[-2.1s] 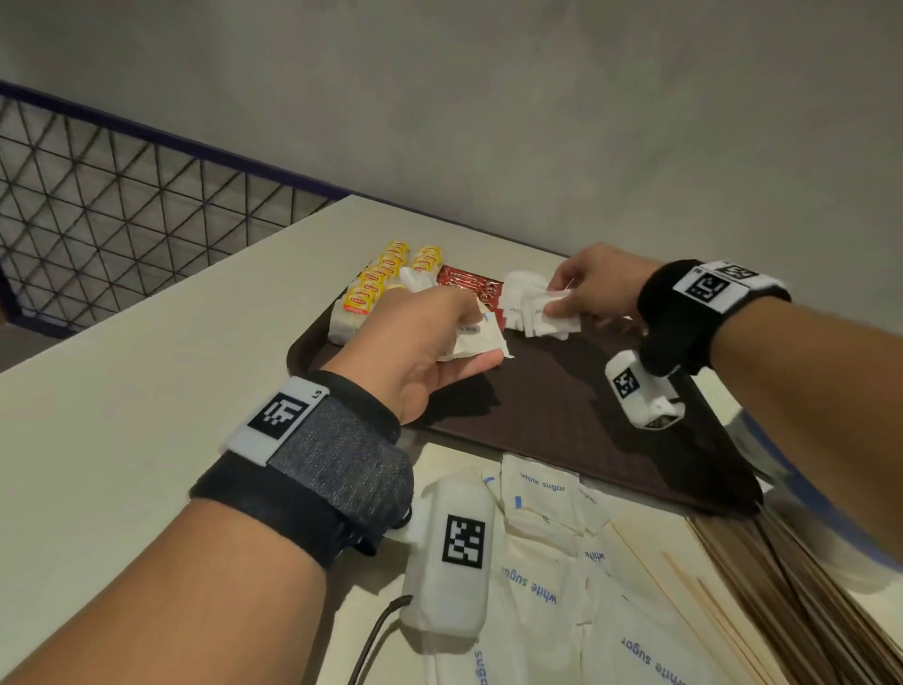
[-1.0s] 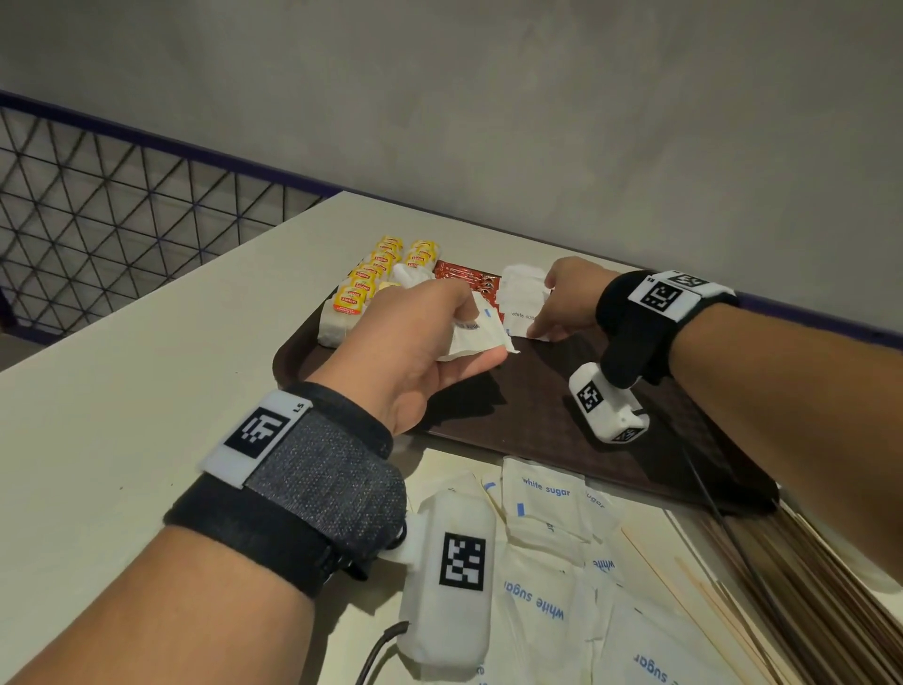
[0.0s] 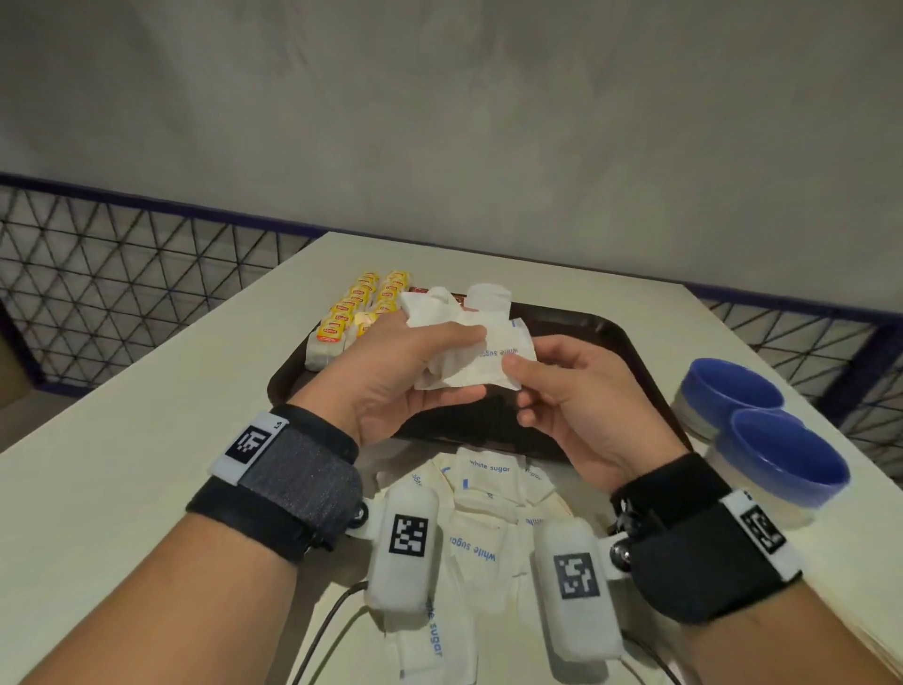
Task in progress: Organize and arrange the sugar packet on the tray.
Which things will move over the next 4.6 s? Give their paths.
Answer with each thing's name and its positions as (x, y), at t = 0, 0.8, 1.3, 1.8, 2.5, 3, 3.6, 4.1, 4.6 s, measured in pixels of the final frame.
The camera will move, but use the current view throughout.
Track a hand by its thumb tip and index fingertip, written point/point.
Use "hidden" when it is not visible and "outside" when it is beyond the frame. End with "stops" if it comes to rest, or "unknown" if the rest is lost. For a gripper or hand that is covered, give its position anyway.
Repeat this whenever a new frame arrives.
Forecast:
bunch of white sugar packets: (466, 350) (438, 328) (451, 344) (448, 339) (444, 336) (428, 333) (423, 341) (402, 318) (399, 308)
white sugar packet: hidden (497, 364) (548, 375) (527, 364) (510, 361) (523, 318) (504, 337) (490, 340) (487, 339)
left hand: (486, 332)/(473, 313) (473, 343)/(463, 313) (475, 338)/(458, 318) (494, 341)/(492, 332) (492, 359)/(469, 331) (453, 325)/(445, 321) (431, 337)/(422, 319) (434, 343)/(432, 323) (438, 342)/(430, 318)
right hand: (504, 366)/(501, 357) (499, 376)/(490, 363) (544, 363)/(529, 346) (512, 364)/(518, 344) (513, 362)/(507, 341) (535, 332)/(532, 320) (518, 344)/(517, 331) (505, 346)/(507, 324) (505, 357)/(512, 332)

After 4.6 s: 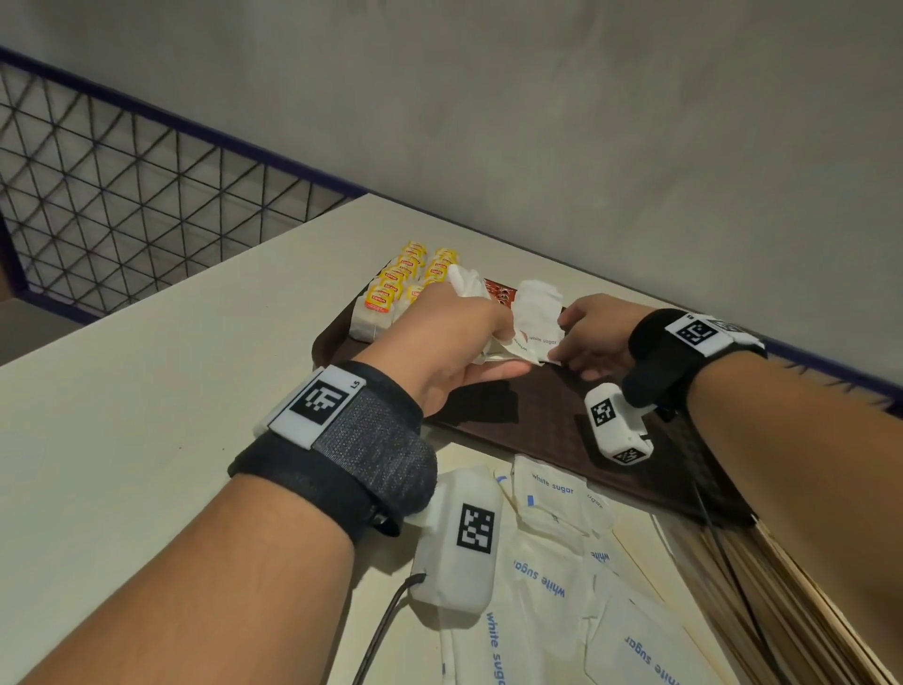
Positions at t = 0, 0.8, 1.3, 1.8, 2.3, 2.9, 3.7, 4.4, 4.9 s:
bunch of white sugar packets: (473, 290) (498, 300) (522, 330) (536, 334) (542, 345) (521, 352) (527, 328) (540, 334) (465, 286)
white sugar packet: (536, 340) hidden hidden hidden hidden hidden hidden hidden (583, 352)
white sugar packet: hidden (554, 338) (663, 309) (625, 368) (590, 374) (610, 360) (606, 346) (611, 362) (689, 304)
left hand: (512, 335)/(501, 308) (543, 314)/(522, 296) (540, 324)/(547, 317) (575, 348)/(547, 322) (581, 367)/(569, 340) (559, 331)/(554, 335) (589, 358)/(572, 335) (604, 348)/(586, 339) (489, 261)/(486, 262)
right hand: (556, 363)/(561, 337) (549, 319)/(537, 335) (658, 328)/(642, 312) (626, 371)/(638, 353) (589, 376)/(604, 382) (602, 367)/(603, 359) (616, 366)/(606, 349) (606, 368)/(614, 339) (696, 332)/(689, 327)

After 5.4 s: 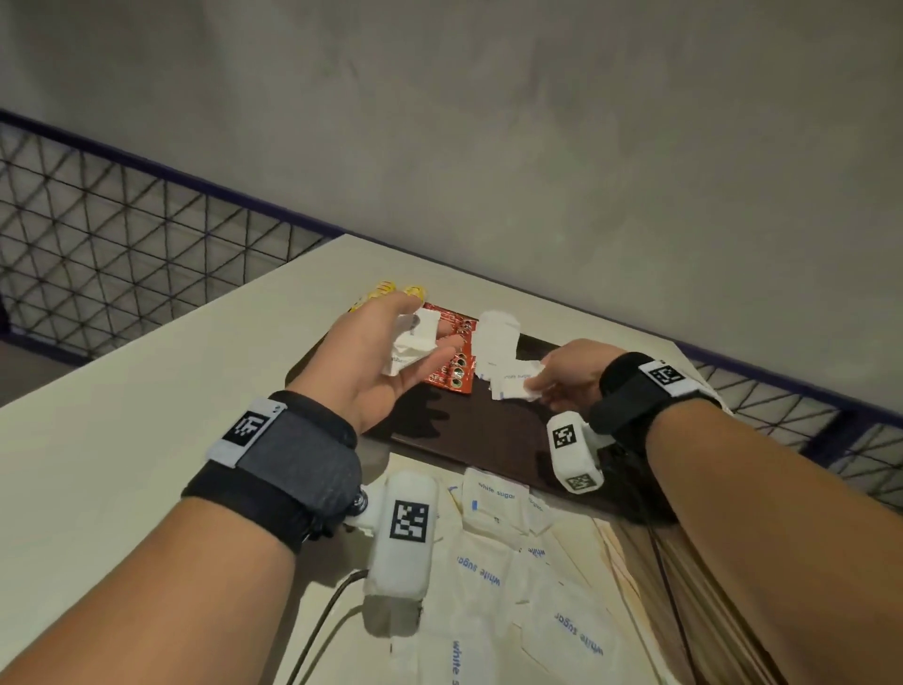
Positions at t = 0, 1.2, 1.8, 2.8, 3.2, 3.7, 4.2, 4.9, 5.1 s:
bunch of white sugar packets: (413, 339) (436, 344) (452, 377) (452, 390) (465, 388) (462, 390) (459, 391) (455, 396) (452, 394)
white sugar packet: (518, 379) (493, 373) hidden hidden hidden hidden hidden hidden hidden
white sugar packet: hidden hidden (500, 352) (528, 356) (507, 359) (524, 371) (535, 363) (520, 370) (520, 374)
left hand: (422, 298)/(430, 313) (436, 332)/(437, 325) (457, 342)/(468, 344) (502, 308)/(496, 359) (507, 350)/(509, 365) (504, 358)/(506, 369) (509, 344)/(510, 361) (500, 351)/(504, 363) (501, 337)/(501, 359)
right hand: (531, 392)/(532, 392) (501, 385)/(516, 378) (503, 362)/(497, 348) (534, 360)/(559, 362) (526, 377)/(512, 362) (531, 372)/(529, 364) (557, 359)/(551, 360) (540, 366)/(521, 368) (530, 372)/(512, 377)

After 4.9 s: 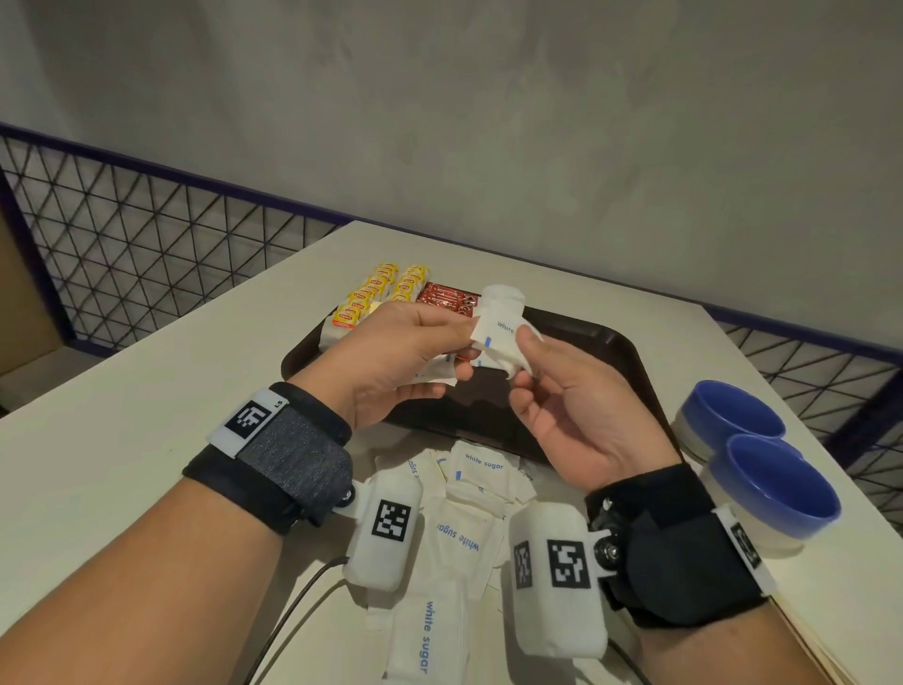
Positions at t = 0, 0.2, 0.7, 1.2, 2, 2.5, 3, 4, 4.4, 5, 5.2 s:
bunch of white sugar packets: (437, 370) (433, 367) (442, 378) (438, 374) (412, 352) (415, 352) (414, 350) (438, 352) (442, 358) (452, 359) (457, 357)
white sugar packet: (502, 340) (501, 345) (505, 344) (503, 342) (490, 361) (478, 358) (468, 358) (460, 370) (460, 370) (460, 370) hidden
white sugar packet: (478, 469) (478, 469) (478, 469) (478, 469) (478, 469) (478, 469) (478, 469) (478, 469) (461, 467) (493, 421) (514, 353)
left hand: (479, 322)/(487, 334) (478, 308)/(480, 330) (505, 344)/(500, 362) (490, 316)/(492, 355) (431, 285)/(445, 303) (432, 290)/(444, 306) (432, 295)/(445, 308) (429, 348)/(446, 294) (431, 352)/(458, 333) (455, 352)/(453, 307) (468, 349)/(463, 312)
right hand: (519, 335)/(505, 339) (510, 341)/(497, 348) (513, 341)/(508, 329) (515, 344)/(498, 341) (521, 361)/(530, 361) (496, 364)/(522, 362) (500, 379)/(519, 366) (483, 359)/(501, 351) (455, 510)/(480, 480) (507, 390)/(510, 419) (531, 344)/(491, 339)

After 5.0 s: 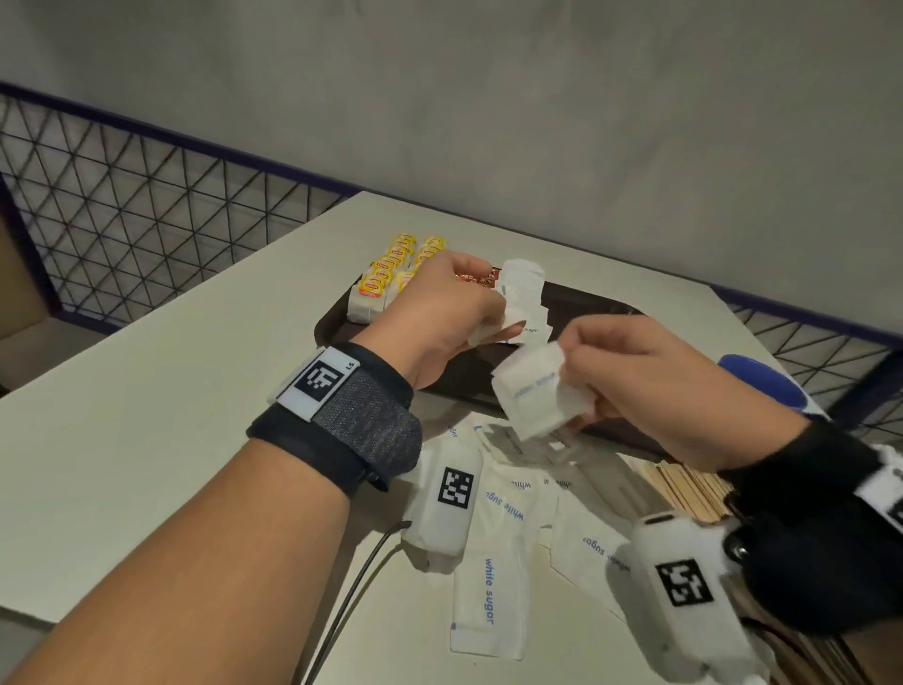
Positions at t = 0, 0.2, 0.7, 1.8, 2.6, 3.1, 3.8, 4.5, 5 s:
bunch of white sugar packets: (494, 328) (500, 326) (514, 320) (532, 314) (506, 304) (494, 288) (512, 308) (487, 312) (502, 307)
white sugar packet: (540, 388) (559, 321) (579, 304) (590, 317) (549, 334) (554, 319) (558, 333) (580, 177) (565, 287)
left hand: (498, 320)/(494, 275) (510, 318)/(504, 280) (515, 269)/(529, 294) (513, 333)/(531, 280) (537, 317)/(526, 286) (523, 302)/(507, 276) (532, 338)/(540, 288) (481, 297)/(495, 286) (505, 300)/(520, 290)
right hand: (561, 357)/(565, 385) (582, 312)/(541, 306) (619, 314)/(598, 298) (610, 318)/(602, 300) (568, 344)/(561, 316) (576, 333)/(572, 304) (569, 329)/(566, 332) (588, 193)/(587, 189) (580, 291)/(576, 289)

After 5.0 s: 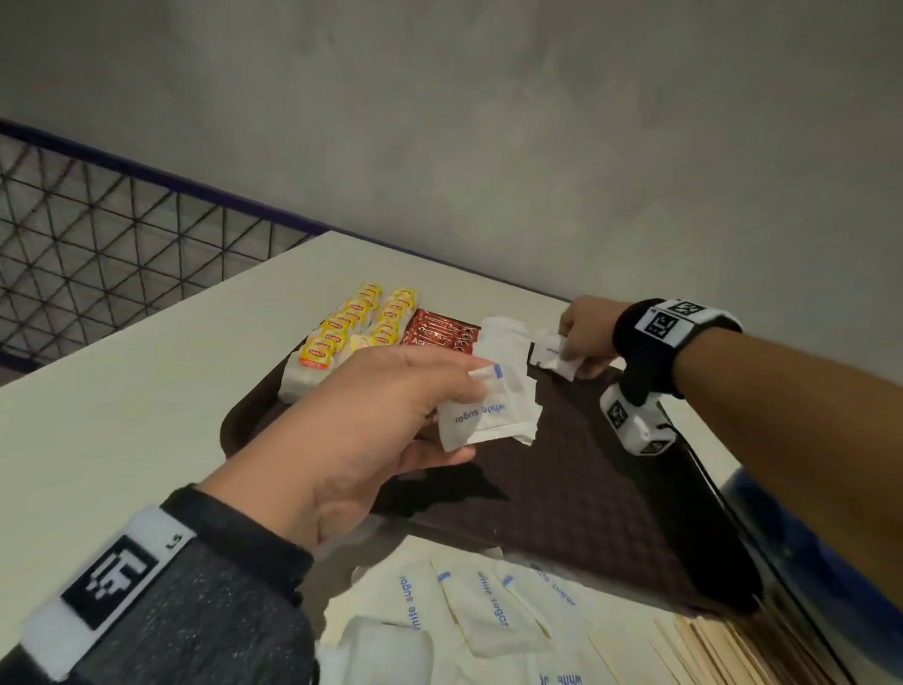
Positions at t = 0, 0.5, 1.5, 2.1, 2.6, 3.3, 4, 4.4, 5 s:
bunch of white sugar packets: (480, 410) (476, 401) (477, 341) (568, 337) (550, 354) (544, 346) stops
pile of white sugar packets: (487, 621) (487, 621) (487, 621) (487, 621) (487, 621) (487, 621) (487, 621) (487, 621) outside
left hand: (484, 391)/(504, 381) (486, 381)/(503, 367) (479, 360)/(458, 359) (467, 347)/(455, 344) (468, 356)/(459, 353) (474, 358)/(470, 359) (504, 351)/(491, 360) outside/(481, 598) outside
right hand: (572, 358)/(567, 355) (564, 371)/(576, 365) (524, 303)/(527, 313) (594, 354)/(593, 344) (546, 373)/(567, 362) (515, 385)/(544, 384) (505, 428)/(535, 382) outside/(521, 610) outside/(479, 620)

